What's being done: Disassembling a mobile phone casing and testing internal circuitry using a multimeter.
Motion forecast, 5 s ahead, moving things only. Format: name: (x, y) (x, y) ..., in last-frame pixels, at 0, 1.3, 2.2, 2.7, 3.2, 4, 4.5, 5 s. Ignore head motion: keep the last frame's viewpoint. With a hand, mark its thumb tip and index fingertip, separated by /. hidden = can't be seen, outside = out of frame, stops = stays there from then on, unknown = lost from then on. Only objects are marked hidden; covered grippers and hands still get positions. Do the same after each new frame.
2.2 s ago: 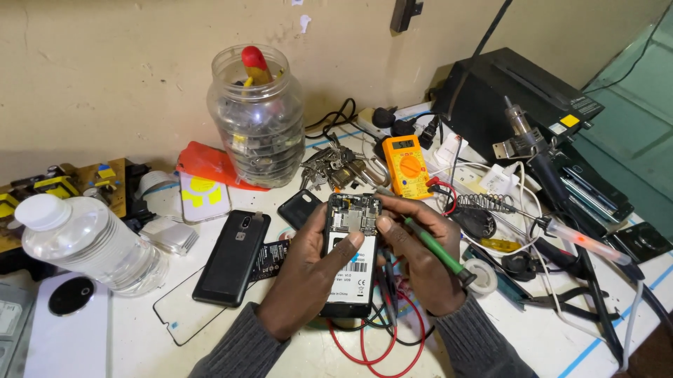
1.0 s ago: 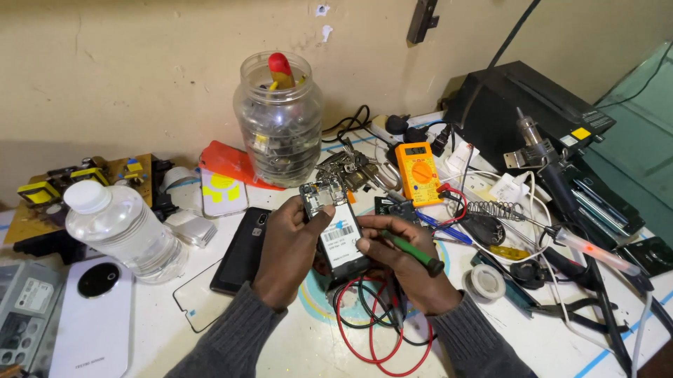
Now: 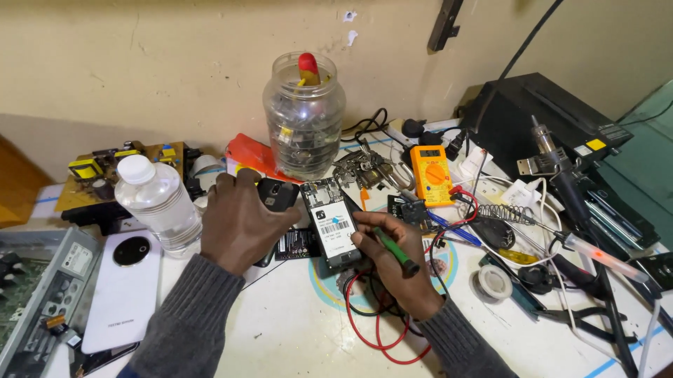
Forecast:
opened phone with exposed circuit board: (331, 224) (307, 217) stops
black smartphone: (271, 210) (328, 196) (322, 195) (330, 195) (352, 206) (357, 205) (376, 219) (379, 224)
green screwdriver: (392, 249) (406, 274) (398, 277) (401, 281) (413, 256) (409, 252) (429, 244) (432, 243)
left hand: (301, 203)/(254, 182) (342, 193)/(328, 178) (348, 201)/(280, 188) (350, 215)/(324, 164) (375, 236)/(321, 162) (375, 240)/(343, 166) (387, 260)/(356, 174) (382, 267)/(358, 179)
right hand: (347, 236)/(351, 214) (361, 234)/(351, 221) (361, 238)/(354, 215) (370, 243)/(360, 217) (377, 220)/(369, 203) (373, 227)/(372, 198) (402, 203)/(389, 194) (405, 210)/(389, 199)

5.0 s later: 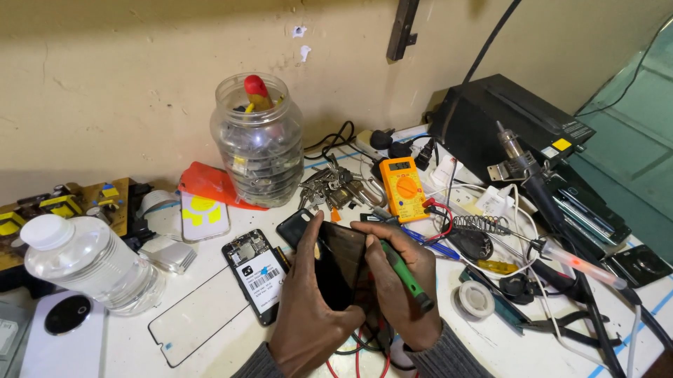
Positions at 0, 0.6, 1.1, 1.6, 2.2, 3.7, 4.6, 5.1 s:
black smartphone: (339, 266) (319, 274) (317, 265) (273, 247) (281, 251) (305, 261) (289, 257) (288, 256)
black phone back cover: hidden (346, 291) (400, 279) (388, 324) (413, 273) stops
black phone battery: (365, 230) (365, 230) (365, 230) (365, 230) (366, 236) (338, 237) hidden hidden
green screwdriver: (403, 272) (401, 265) (428, 239) (388, 268) (381, 247) (405, 287) hidden hidden
left hand: (350, 307)/(318, 208) (322, 276)/(340, 241) (316, 273)/(335, 222) (248, 217)/(287, 207) (251, 220)/(299, 208) (334, 254)/(315, 228) (313, 253)/(312, 231) (310, 251)/(307, 226)
right hand: (371, 238)/(354, 227) (366, 232)/(360, 217) (408, 233)/(394, 222) (361, 245)/(354, 235) (366, 257)/(370, 223) (343, 260)/(356, 246) unknown

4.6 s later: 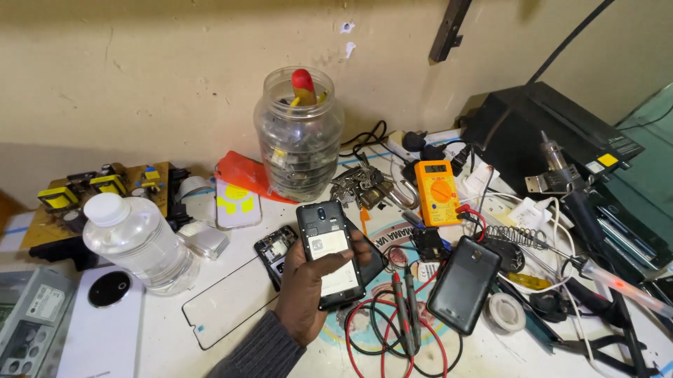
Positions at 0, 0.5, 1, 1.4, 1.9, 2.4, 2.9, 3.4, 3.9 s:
black smartphone: (329, 253) (327, 253) (327, 253) (319, 244) (291, 254) stops
black phone battery: hidden hidden hidden (344, 257) (424, 214) (363, 244) (362, 235) (374, 237) (399, 262)
green screwdriver: hidden hidden hidden (400, 334) (477, 252) (437, 275) (421, 294) (486, 286) (481, 282)
red multimeter probe: (402, 310) (402, 310) (402, 310) (402, 310) (402, 310) (402, 310) (413, 300) (426, 290) (401, 279)
black multimeter probe: (412, 306) (412, 306) (412, 306) (412, 306) (412, 306) (412, 306) (428, 297) (446, 288) (438, 285)
left hand: (350, 251)/(349, 228) (346, 249)/(342, 224) (311, 222)/(345, 222) (292, 213)/(344, 220) (294, 225)/(277, 200) (362, 241)/(361, 249) (349, 235)/(355, 223) (382, 259)/(389, 241) (412, 283)/(410, 276)

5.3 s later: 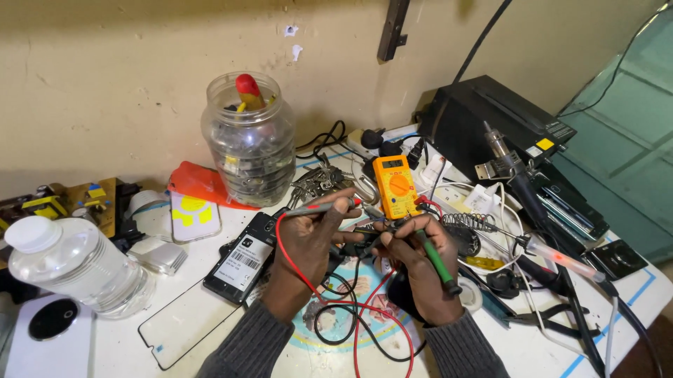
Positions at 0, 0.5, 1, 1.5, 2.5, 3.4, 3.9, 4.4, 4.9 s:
black phone battery: (364, 231) (363, 234) (369, 232) (376, 237) (391, 233) (391, 234) (391, 234) (390, 233) (374, 216)
green screwdriver: (435, 257) (445, 254) (475, 253) (480, 257) (453, 260) (453, 259) (453, 259) (453, 258) (438, 228)
red multimeter probe: (321, 208) (324, 215) (335, 219) (347, 224) (355, 229) (360, 232) (361, 232) (347, 222) (343, 194)
black multimeter probe: (387, 233) (383, 237) (419, 241) (445, 213) (433, 224) (433, 223) (433, 224) (435, 222) (423, 198)
left hand: (345, 199)/(356, 190) (345, 205)/(360, 199) (358, 214)/(368, 205) (371, 223)/(378, 222) (373, 226)/(381, 231) (376, 231)/(384, 234) (375, 230)/(382, 237) (366, 220)/(378, 222) (367, 194)/(374, 195)
right hand: (386, 236)/(401, 236) (395, 230)/(413, 230) (425, 229)/(414, 214) (439, 212)/(419, 204) (414, 223)/(414, 220) (413, 224)/(414, 223) (413, 224)/(414, 223) (415, 222)/(415, 221) (404, 197)/(404, 200)

